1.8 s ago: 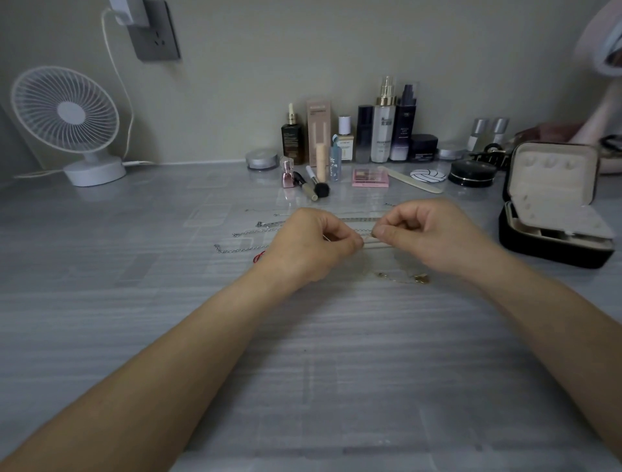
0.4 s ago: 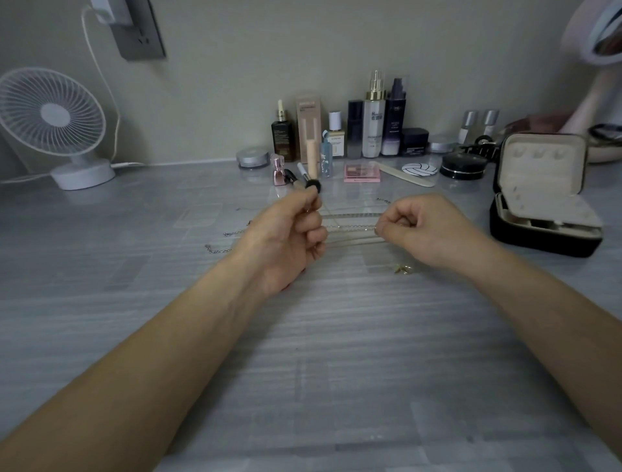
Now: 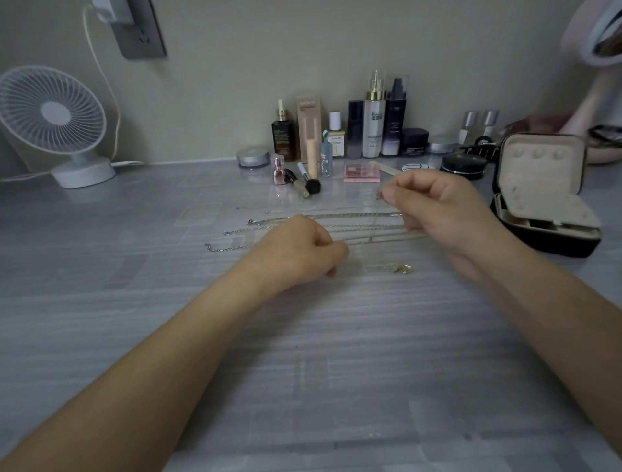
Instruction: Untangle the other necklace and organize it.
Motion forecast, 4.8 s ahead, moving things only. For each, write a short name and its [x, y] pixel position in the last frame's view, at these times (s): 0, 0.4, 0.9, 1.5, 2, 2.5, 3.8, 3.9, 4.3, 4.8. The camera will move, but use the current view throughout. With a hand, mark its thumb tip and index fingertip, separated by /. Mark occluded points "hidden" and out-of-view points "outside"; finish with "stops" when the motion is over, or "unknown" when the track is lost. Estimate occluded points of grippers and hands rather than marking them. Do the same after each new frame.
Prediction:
thin gold necklace with gold pendant: [372, 238] [370, 252] [356, 265] [361, 231] [337, 179] [336, 139] [359, 217] [360, 218] [360, 224] [415, 249]
left hand: [344, 243]/[330, 272] [361, 270]/[340, 268] [339, 207]/[347, 227] [324, 212]/[333, 232] [345, 192]/[354, 187] [314, 163]/[326, 160] [285, 212]/[291, 216] [286, 213]/[292, 218] [284, 216]/[288, 222] [349, 253]/[352, 256]
right hand: [379, 190]/[377, 193] [368, 197]/[366, 197] [374, 221]/[369, 222] [386, 212]/[391, 210] [348, 136]/[339, 133] [387, 100]/[379, 96] [433, 212]/[434, 222] [432, 216]/[434, 227] [432, 212]/[436, 225] [437, 196]/[418, 194]

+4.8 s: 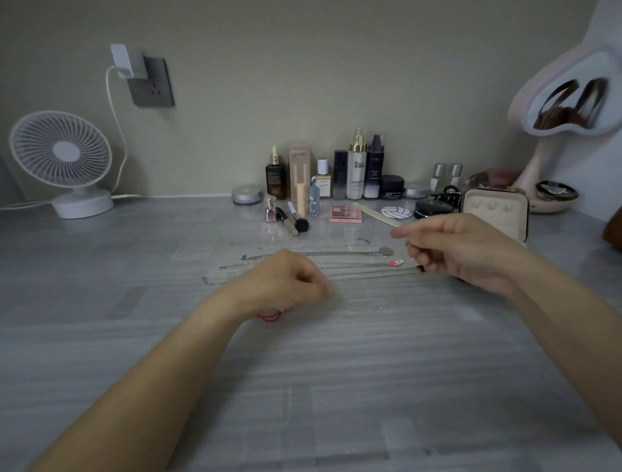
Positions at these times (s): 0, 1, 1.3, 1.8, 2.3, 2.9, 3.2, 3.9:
thin gold necklace with gold pendant: [389, 287] [319, 270] [328, 269] [338, 267] [326, 265] [331, 270] [332, 271] [329, 236]
left hand: [332, 289]/[335, 292] [356, 240]/[355, 247] [357, 246]/[362, 249] [351, 239]/[355, 243] [345, 240]/[355, 243] [355, 248]/[360, 253] [347, 246]/[355, 250] [339, 233]/[333, 244]
right hand: [406, 243]/[390, 240] [340, 228]/[345, 235] [346, 222]/[351, 232] [354, 225]/[354, 230] [355, 228]/[348, 226] [353, 239]/[342, 234] [353, 240]/[338, 232] [373, 211]/[371, 210]

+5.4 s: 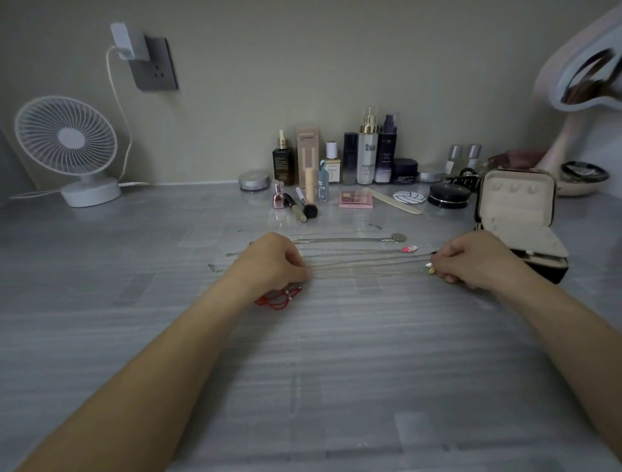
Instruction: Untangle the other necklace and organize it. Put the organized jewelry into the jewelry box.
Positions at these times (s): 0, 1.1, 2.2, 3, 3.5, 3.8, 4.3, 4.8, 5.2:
red cord necklace: [278, 299] [266, 299] [269, 260] [354, 275] [340, 314] [340, 314] [328, 316] [372, 264] [405, 258]
gold necklace with black pendant: [360, 263] [360, 263] [360, 263] [360, 263] [360, 263] [358, 288] [383, 266] stops
left hand: [312, 272]/[307, 275] [304, 293]/[293, 283] [276, 199]/[280, 206] [269, 273]/[268, 283] [292, 279]/[284, 278] [307, 291]/[311, 291] [293, 254]/[293, 256] [359, 180]/[427, 224] [431, 232]/[445, 250]
right hand: [436, 266]/[431, 272] [427, 250]/[426, 251] [268, 197]/[271, 201] [440, 276]/[446, 279] [400, 272]/[404, 271] [386, 251]/[390, 254] [369, 312]/[372, 306] [388, 218]/[383, 205] [437, 223]/[435, 228]

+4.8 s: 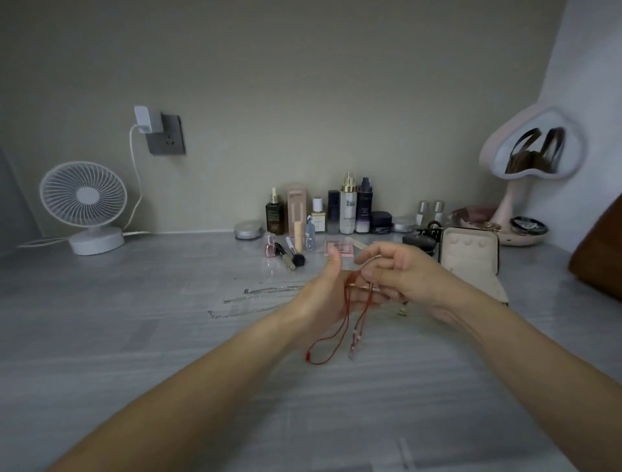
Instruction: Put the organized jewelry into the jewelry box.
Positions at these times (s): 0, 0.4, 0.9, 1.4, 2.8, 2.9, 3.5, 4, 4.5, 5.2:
red cord necklace: [348, 311] [375, 306] [405, 281] [426, 279] [449, 283] [449, 284] [446, 282] stops
black jewelry box with beige lining: [472, 271] [472, 271] [470, 271] [465, 295] [462, 321] [463, 320] [465, 320] stops
left hand: [336, 245]/[390, 279] [393, 285]/[404, 299] [400, 271]/[407, 286] [419, 269]/[426, 283] [441, 279]/[434, 279] [448, 277]/[437, 274] [440, 262]/[438, 267] [438, 260]/[441, 263] [440, 251]/[434, 268] [440, 276]/[431, 264]
right hand: [359, 274]/[354, 265] [398, 277]/[398, 281] [430, 285]/[431, 268] [436, 332]/[424, 304] [442, 258]/[439, 262] [440, 256]/[435, 260] [442, 243]/[450, 249] [456, 246]/[464, 251] [447, 264]/[466, 262] [449, 269]/[459, 268]

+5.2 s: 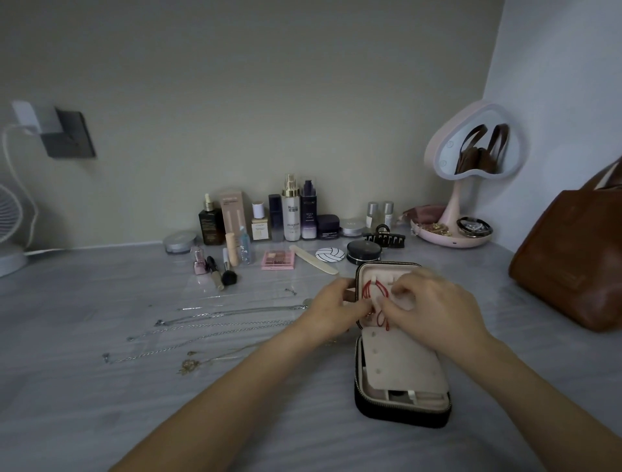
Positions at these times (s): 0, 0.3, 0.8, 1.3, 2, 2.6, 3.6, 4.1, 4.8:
thin gold necklace with gold pendant: hidden hidden hidden hidden [327, 312] [388, 261] [409, 268] [408, 271] [387, 301]
gold necklace with black pendant: [238, 351] [238, 351] [238, 351] [269, 340] [320, 323] [407, 283] [414, 274] [404, 284] [388, 299]
left hand: [371, 298]/[365, 282] [350, 307]/[344, 290] [256, 358]/[253, 335] [243, 339]/[240, 345] [304, 284]/[317, 301] [380, 240]/[386, 256] [406, 231]/[411, 243] [406, 274]/[416, 286] [400, 278]/[400, 287]
right hand: [377, 293]/[391, 289] [354, 307]/[361, 305] [300, 340]/[295, 324] [262, 359]/[263, 344] [312, 280]/[322, 298] [394, 243]/[400, 254] [401, 228]/[401, 232] [419, 237]/[421, 240] [395, 296]/[385, 280]

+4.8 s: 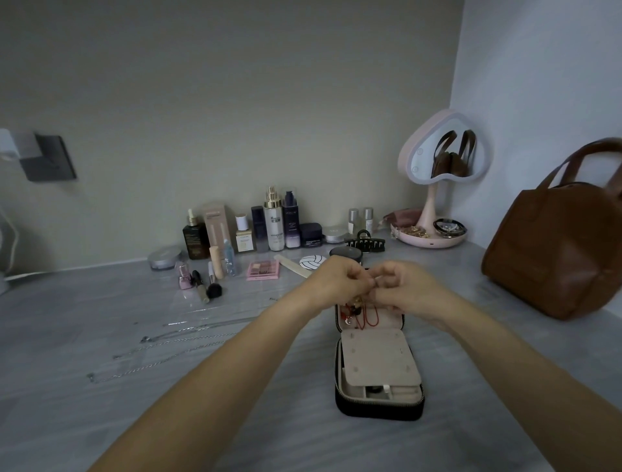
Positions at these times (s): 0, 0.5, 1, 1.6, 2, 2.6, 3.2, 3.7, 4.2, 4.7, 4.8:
gold necklace with black pendant: [363, 302] [363, 304] [364, 308] [366, 297] [370, 302] [374, 305] stops
silver chain necklace with pink pendant: [185, 353] [185, 353] [185, 353] [185, 353] [185, 353] [185, 353] [242, 337] [258, 290] [326, 263] [368, 286] [374, 286]
left hand: [375, 281]/[375, 289] [367, 283]/[366, 288] [373, 295]/[346, 259] [364, 276]/[355, 268] [366, 293]/[350, 266] [316, 318]/[312, 300] [225, 329]/[224, 330] [225, 258]/[235, 274] [303, 266]/[319, 288] [378, 266]/[381, 282] [383, 266]/[385, 282]
right hand: [371, 298]/[361, 284] [368, 285]/[367, 287] [362, 275]/[360, 279] [371, 268]/[385, 279] [371, 301]/[389, 309] [329, 310]/[346, 313] [238, 331]/[238, 326] [229, 277]/[228, 293] [324, 220]/[327, 233] [385, 271]/[370, 262] [387, 278]/[369, 269]

